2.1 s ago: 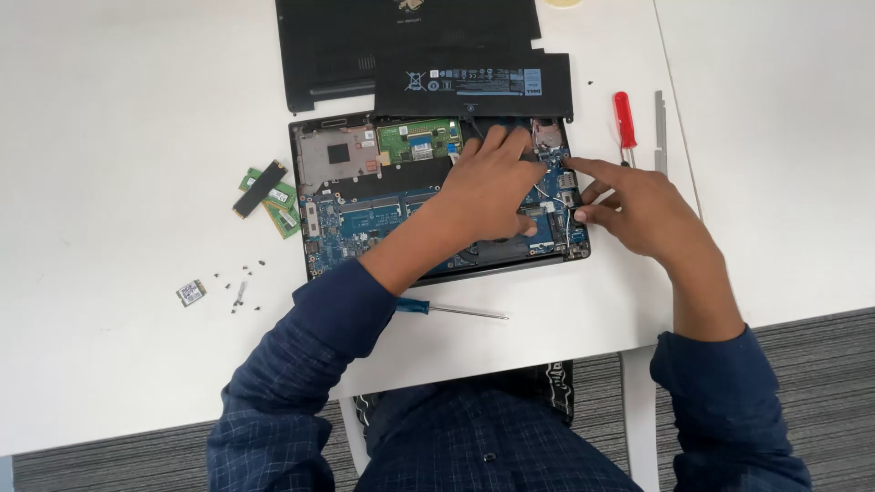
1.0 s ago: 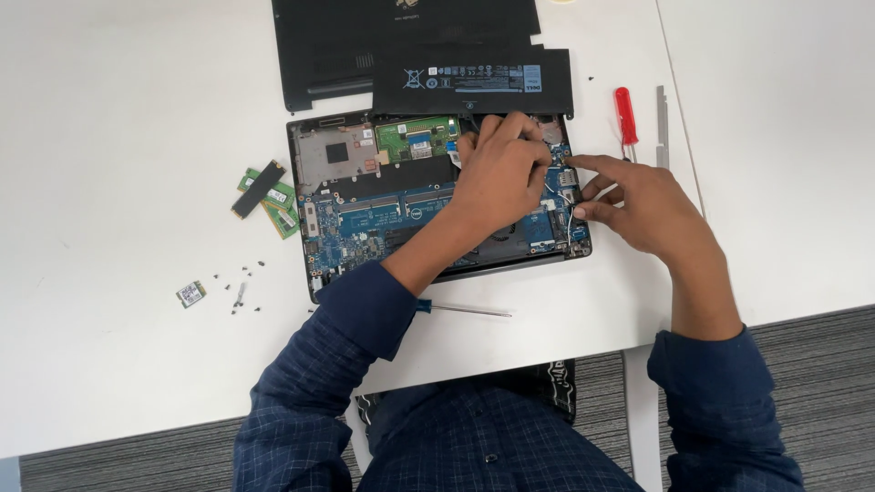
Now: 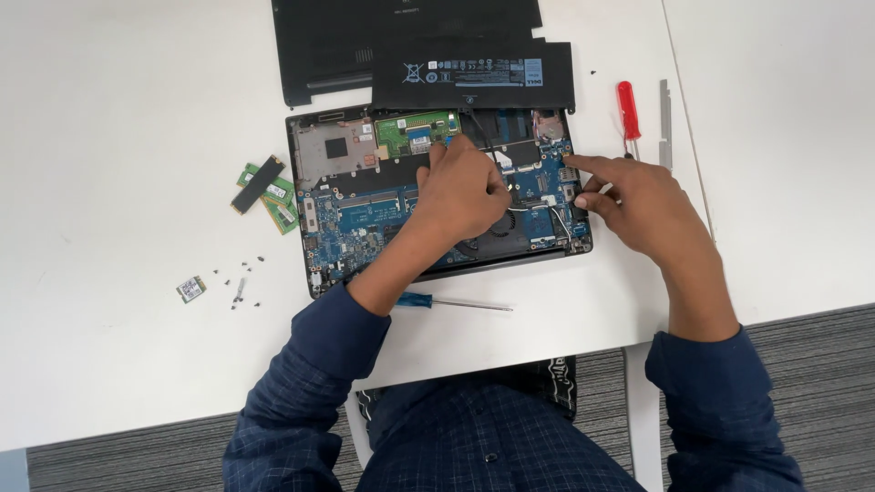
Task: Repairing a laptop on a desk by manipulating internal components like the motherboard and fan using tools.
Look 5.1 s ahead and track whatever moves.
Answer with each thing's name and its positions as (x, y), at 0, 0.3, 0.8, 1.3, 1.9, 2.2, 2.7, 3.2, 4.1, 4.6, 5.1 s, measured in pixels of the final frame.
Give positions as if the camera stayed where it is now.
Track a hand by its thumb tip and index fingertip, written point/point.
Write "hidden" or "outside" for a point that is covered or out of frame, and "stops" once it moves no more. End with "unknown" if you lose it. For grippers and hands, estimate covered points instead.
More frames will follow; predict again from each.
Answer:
red-handled screwdriver: (630, 126) (630, 126) (630, 126) (630, 126) (630, 126) (630, 126) (630, 126) (630, 126) (630, 126) (629, 135) (681, 70)
left hand: (495, 200)/(493, 207) (494, 203)/(493, 208) (494, 196)/(492, 202) (500, 195)/(498, 196) (564, 247)/(555, 148) (560, 247)/(558, 142) (556, 245)/(534, 139) (515, 267)/(511, 163) (503, 316)/(489, 252) (506, 312)/(493, 252) (504, 309)/(492, 250)
right hand: (576, 202)/(566, 159) (571, 201)/(566, 163) (568, 204)/(565, 162) (573, 205)/(570, 166) (594, 177)/(591, 154) (591, 177)/(587, 163) (561, 182)/(540, 136) (545, 187)/(526, 149) (517, 239)/(519, 222) (639, 121)/(651, 113) (675, 75)/(679, 73)

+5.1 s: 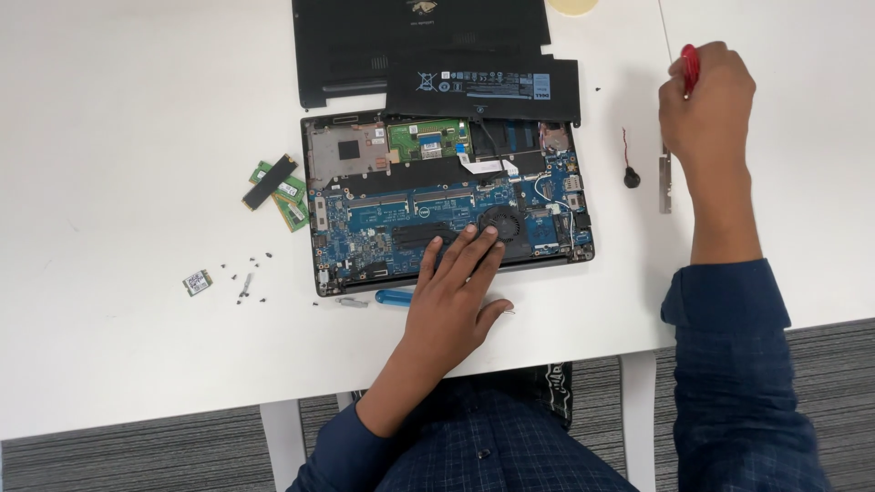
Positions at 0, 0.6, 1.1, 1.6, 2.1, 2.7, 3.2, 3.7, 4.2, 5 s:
red-handled screwdriver: (688, 85) (621, 82) (656, 76) (634, 80) (627, 78) (629, 80) (610, 178) (565, 220) (558, 224) (596, 220)
small black screw: (597, 89) (597, 89) (597, 89) (602, 98) (599, 95) (607, 96) (562, 173) (524, 214) (520, 212) hidden
left hand: (511, 307)/(502, 249) (510, 304)/(500, 248) (504, 300)/(490, 245) (501, 299)/(490, 245) (505, 293)/(494, 239) (507, 294)/(495, 236) (513, 293)/(511, 235) (521, 299)/(519, 239) stops
right hand: (681, 89)/(685, 87) (597, 91)/(615, 96) (632, 79)/(634, 80) (608, 94)/(626, 95) (603, 87)/(630, 94) (612, 92)/(633, 90) (573, 171)/(575, 166) (541, 219)/(532, 208) (546, 221)/(530, 207) (569, 205)/(562, 184)

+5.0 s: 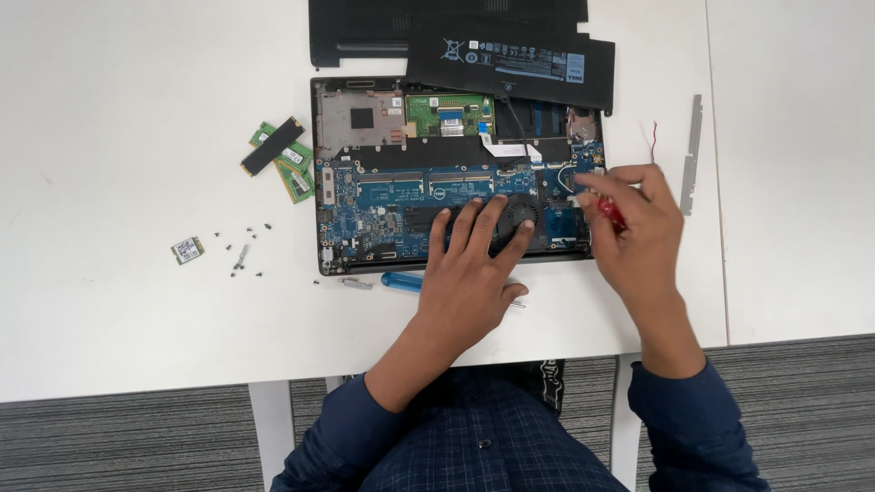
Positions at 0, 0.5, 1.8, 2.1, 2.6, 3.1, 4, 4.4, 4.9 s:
red-handled screwdriver: (614, 216) (653, 153) (608, 177) (605, 174) (597, 174) (693, 122) (642, 142) stops
left hand: (526, 292)/(530, 228) (521, 247)/(522, 233) (526, 249)/(524, 232) (526, 248)/(525, 233) (526, 248)/(523, 232) (526, 249)/(524, 235) (532, 260)/(524, 241) (485, 192)/(487, 174) (469, 146)/(470, 133)
right hand: (586, 198)/(582, 175) (679, 152)/(657, 139) (623, 173)/(659, 147) (617, 169)/(656, 141) (606, 167)/(643, 136) (702, 113)/(736, 73) (599, 107)/(608, 97) (592, 102)/(587, 99) (566, 106)/(564, 100)

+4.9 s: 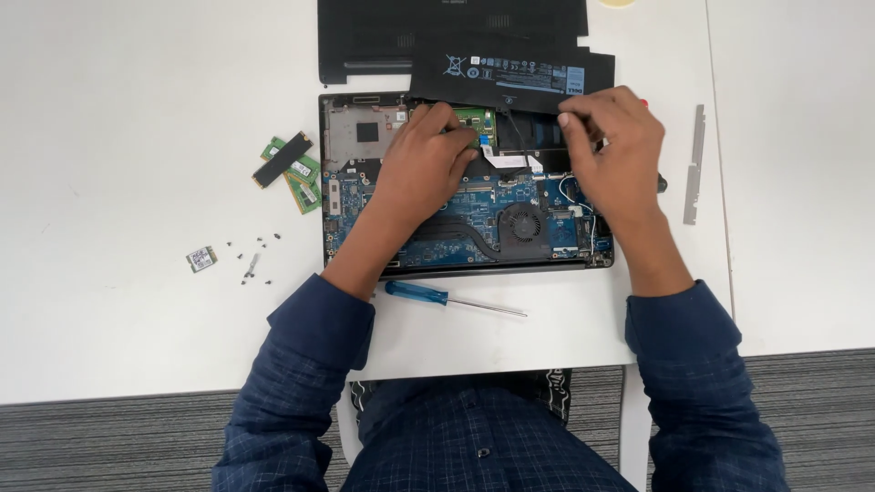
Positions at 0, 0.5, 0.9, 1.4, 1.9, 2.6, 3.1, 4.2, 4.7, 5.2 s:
left hand: (471, 154)/(473, 141) (418, 121)/(427, 107) (425, 125)/(432, 110) (420, 132)/(429, 116) (470, 160)/(474, 144) (462, 145)/(469, 135) (428, 138)/(439, 120) (449, 146)/(452, 132) (479, 164)/(483, 152) (476, 164)/(481, 148)
right hand: (566, 114)/(563, 108) (481, 161)/(489, 139) (488, 161)/(492, 146) (492, 165)/(496, 144) (495, 161)/(496, 145) (497, 169)/(500, 146) (490, 164)/(508, 143) (491, 165)/(505, 153) (494, 169)/(499, 144) (502, 164)/(499, 150)

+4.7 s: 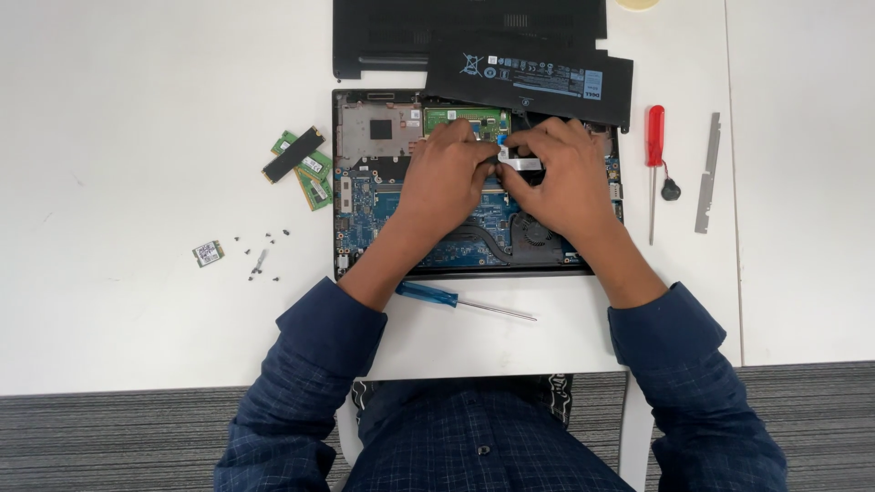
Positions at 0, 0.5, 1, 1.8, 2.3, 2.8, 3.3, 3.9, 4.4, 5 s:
white ribbon cable with blue tab: (521, 164) (522, 163) (521, 163) (523, 162) (527, 153) (516, 140) (524, 152) (516, 149) (517, 148) (522, 157)
left hand: (490, 166)/(494, 154) (487, 166)/(492, 150) (497, 161)/(492, 147) (486, 159)/(495, 136) (488, 157)/(497, 139) (497, 154)/(504, 135) (470, 147)/(483, 121) (471, 152)/(491, 134) (472, 151)/(491, 135) (475, 169)/(492, 155)
right hand: (505, 172)/(511, 147) (513, 167)/(511, 153) (511, 174)/(513, 158) (510, 169)/(518, 154) (513, 150)/(516, 139) (519, 138)/(518, 136) (512, 151)/(512, 141) (508, 152)/(501, 139) stops

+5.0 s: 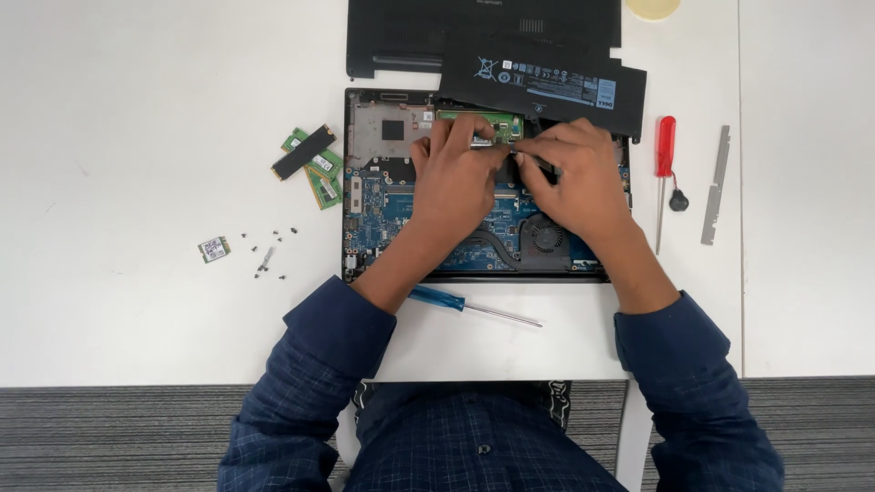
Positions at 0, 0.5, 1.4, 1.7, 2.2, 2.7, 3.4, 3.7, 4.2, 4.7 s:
left hand: (488, 171)/(506, 157) (498, 171)/(509, 152) (501, 170)/(506, 154) (500, 170)/(503, 154) (496, 167)/(501, 145) (494, 157)/(512, 149) (491, 159)/(505, 154) (498, 151)/(504, 150) (521, 135)/(501, 131) (499, 127)/(496, 131)
right hand: (522, 160)/(517, 150) (520, 164)/(525, 157) (518, 165)/(525, 157) (516, 168)/(523, 158) (514, 168)/(524, 157) (513, 169)/(520, 161) (508, 177)/(518, 164) (565, 159)/(564, 148) (554, 212)/(555, 192) (551, 219)/(553, 200)

